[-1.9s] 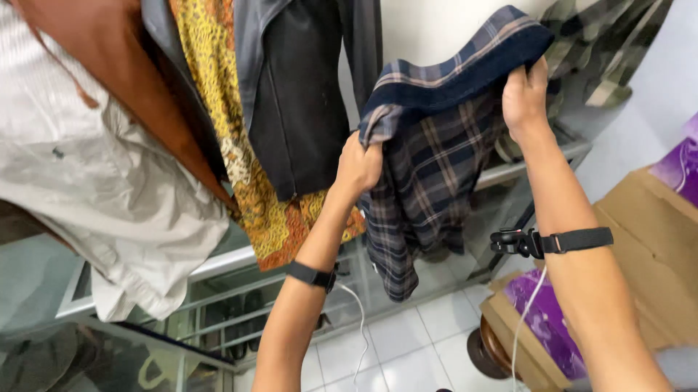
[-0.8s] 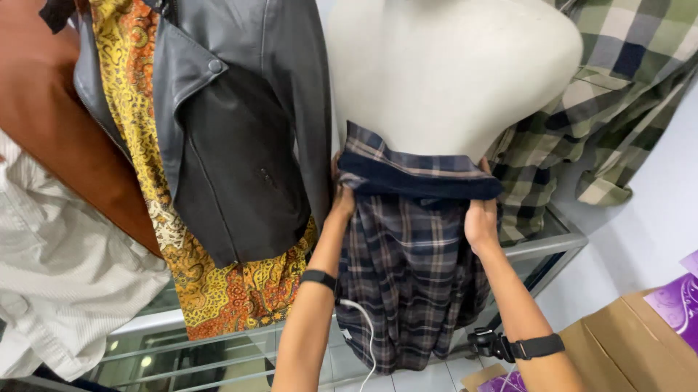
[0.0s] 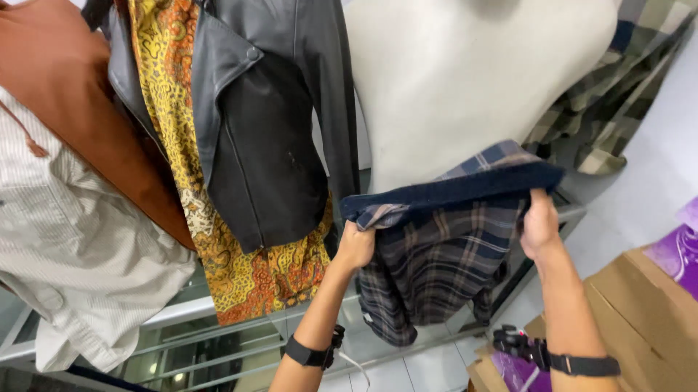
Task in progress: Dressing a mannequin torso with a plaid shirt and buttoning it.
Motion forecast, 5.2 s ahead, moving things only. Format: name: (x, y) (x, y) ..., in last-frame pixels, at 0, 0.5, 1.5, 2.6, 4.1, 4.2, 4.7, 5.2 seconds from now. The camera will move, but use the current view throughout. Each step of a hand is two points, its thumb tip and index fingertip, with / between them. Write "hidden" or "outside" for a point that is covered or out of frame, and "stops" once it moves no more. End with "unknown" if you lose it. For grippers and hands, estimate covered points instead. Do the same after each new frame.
navy plaid shirt: (442, 240) (384, 289) (419, 197) (409, 190) (405, 206) (404, 218) (391, 188) (368, 165)
left hand: (373, 220)/(385, 206) (321, 261)/(329, 248) (408, 149)/(396, 131) (398, 71)/(399, 26) (402, 0)/(396, 9) outside/(392, 8) (404, 3)/outside outside
right hand: (543, 179)/(535, 171) (455, 195)/(430, 194) (447, 5)/(412, 27) outside outside outside outside unknown

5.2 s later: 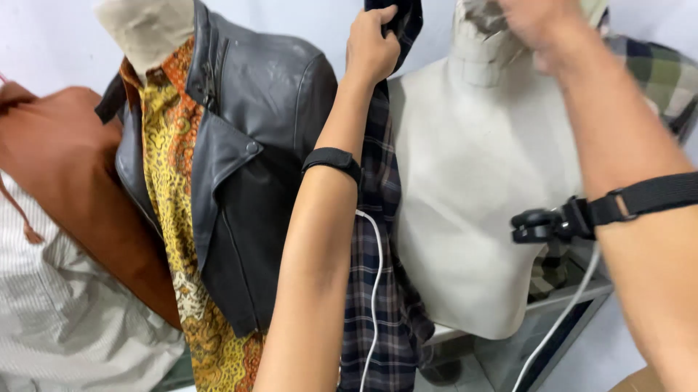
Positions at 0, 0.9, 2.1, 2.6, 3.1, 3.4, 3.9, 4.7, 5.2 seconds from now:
navy plaid shirt: (376, 229) (366, 219) (346, 228) (346, 242) (388, 171) (382, 173) (370, 182) (369, 169) (371, 169)
left hand: (387, 32)/(392, 9) (406, 44)/(429, 32) (331, 86)/(349, 73) (343, 112)/(362, 71) (547, 137)/(448, 49) (532, 106)/(435, 51) (516, 111)/(430, 56) (520, 108)/(447, 60) (535, 134)/(455, 74)

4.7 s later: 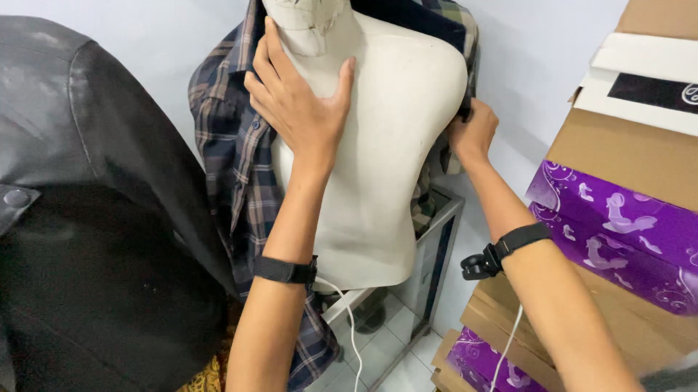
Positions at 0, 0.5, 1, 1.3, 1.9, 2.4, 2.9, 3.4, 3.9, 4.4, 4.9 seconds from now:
navy plaid shirt: (240, 163) (242, 163) (238, 170) (227, 167) (253, 114) (357, 122) (330, 136) (321, 170) (313, 175) (330, 170) (363, 146)
left hand: (353, 63)/(266, 23) (372, 85)/(279, 36) (392, 103)/(288, 34) (385, 111)/(284, 47) (292, 138)/(259, 123) (355, 140)/(333, 105) (438, 191)/(368, 154) (413, 213)/(354, 192) (413, 210)/(351, 189) (399, 207)/(351, 181) (355, 131)/(302, 111)
right hand: (458, 114)/(459, 108) (490, 65)/(492, 48) (438, 52)/(464, 43) (406, 93)/(440, 63) (397, 160)/(435, 71) (427, 161)/(426, 102) (459, 181)/(462, 175) (466, 178)/(465, 154) (474, 228)/(480, 207) (433, 256)/(436, 206) (408, 165)/(426, 152)

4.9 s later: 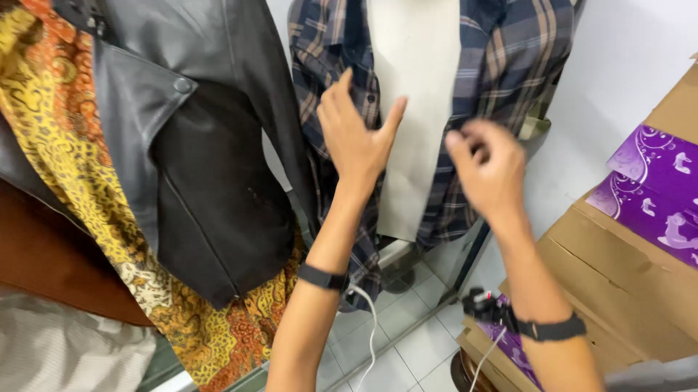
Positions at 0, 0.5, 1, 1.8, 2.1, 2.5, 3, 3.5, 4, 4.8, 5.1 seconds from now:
navy plaid shirt: (404, 120) (431, 130) (423, 142) (417, 136) (424, 128) (397, 129) (397, 137) (398, 138) (405, 145) (429, 137) (400, 144)
white mannequin torso: (414, 103) (414, 103) (414, 103) (431, 133) (425, 124) (425, 130) (411, 138) stops
left hand: (401, 102)/(352, 77) outside (404, 186)/(390, 126) (374, 150)/(332, 131) (385, 150)/(332, 129) (373, 179)/(321, 152) (323, 67)/(283, 36) (306, 45)/(290, 36) (367, 82)/(343, 65) (420, 98)/(391, 55) (404, 205)/(395, 164)
right hand: (446, 142)/(464, 131) (438, 113)/(449, 72) (428, 182)/(451, 135) (424, 197)/(487, 166) (400, 205)/(473, 161) (410, 217)/(481, 166) (381, 137)/(388, 124) (392, 150)/(398, 134) (438, 135)/(504, 95) (431, 115)/(452, 55) (410, 205)/(431, 167)

